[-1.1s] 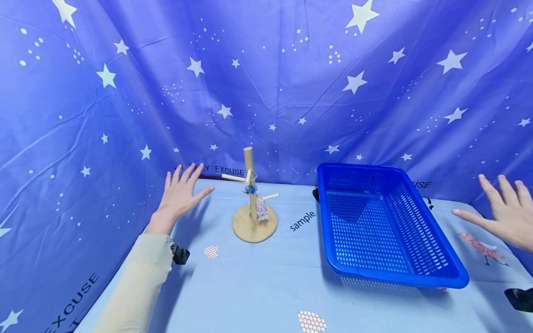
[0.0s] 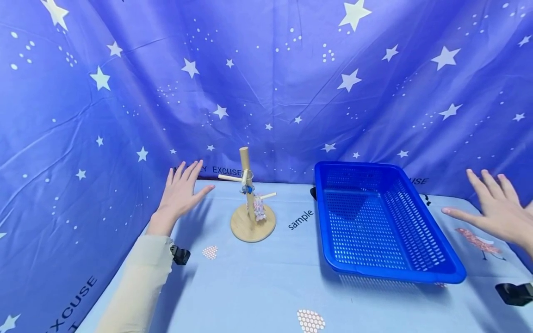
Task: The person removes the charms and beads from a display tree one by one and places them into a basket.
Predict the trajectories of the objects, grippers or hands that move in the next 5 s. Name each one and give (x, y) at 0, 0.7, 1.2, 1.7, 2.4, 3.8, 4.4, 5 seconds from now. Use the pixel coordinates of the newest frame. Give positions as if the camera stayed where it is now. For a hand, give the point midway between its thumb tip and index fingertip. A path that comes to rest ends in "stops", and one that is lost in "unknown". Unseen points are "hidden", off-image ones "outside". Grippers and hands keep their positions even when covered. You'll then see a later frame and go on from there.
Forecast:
left hand: (211, 174) (214, 170) (219, 171) (223, 173) (229, 176) (225, 176) stops

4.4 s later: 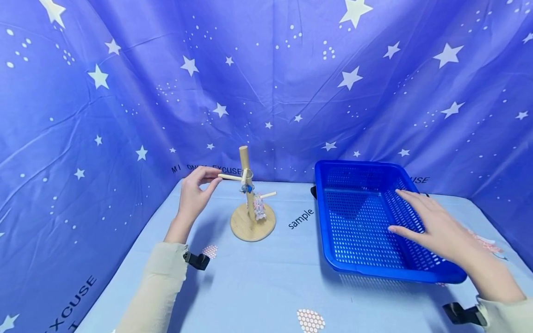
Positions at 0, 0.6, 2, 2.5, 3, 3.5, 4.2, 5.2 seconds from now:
right hand: (400, 208) (392, 212) (362, 215) (349, 214) (338, 209) (322, 203) (293, 197) (264, 200)

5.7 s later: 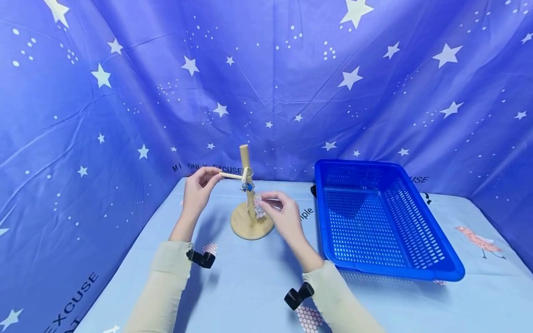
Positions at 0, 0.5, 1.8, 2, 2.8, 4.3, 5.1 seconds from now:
pink bead bracelet: (261, 206) (260, 206) (260, 205) (260, 205) (263, 207) (277, 201) (282, 199)
right hand: (264, 200) (264, 204) (263, 206) (264, 206) (268, 203) (281, 198) (286, 197)

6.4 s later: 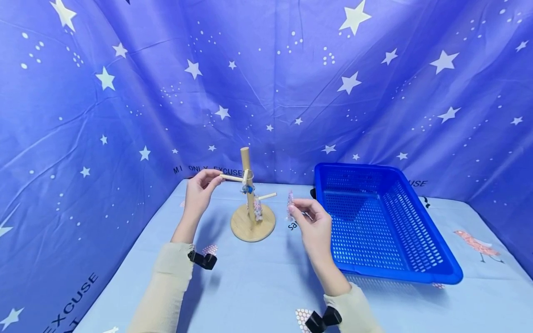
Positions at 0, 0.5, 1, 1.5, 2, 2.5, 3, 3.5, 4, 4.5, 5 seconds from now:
pink bead bracelet: (291, 206) (302, 204) (313, 201) (324, 194) (333, 187) (339, 181) (347, 172) (349, 167) (350, 168) (344, 173) (336, 184)
right hand: (295, 205) (311, 200) (326, 196) (339, 187) (349, 179) (354, 172) (361, 163) (362, 158) (360, 160) (352, 166) (347, 177)

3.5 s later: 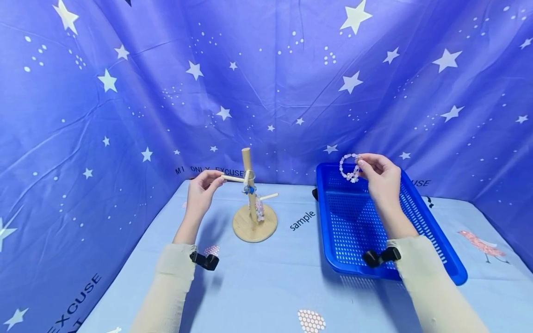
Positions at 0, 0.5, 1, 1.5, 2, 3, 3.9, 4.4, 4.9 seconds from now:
pink bead bracelet: (351, 167) (351, 168) (345, 173) (338, 184) (334, 195) (335, 204) stops
right hand: (364, 158) (362, 160) (354, 166) (349, 177) (343, 190) (346, 199) (347, 202) (346, 194) (342, 185)

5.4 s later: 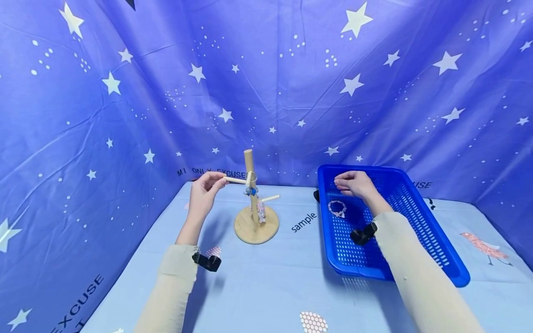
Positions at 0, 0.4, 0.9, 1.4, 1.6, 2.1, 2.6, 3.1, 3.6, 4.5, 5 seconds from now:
right hand: (340, 180) (334, 178) (328, 179) (322, 181) (320, 182) (316, 186) (312, 189) (307, 193) (298, 196) (287, 205) (284, 211)

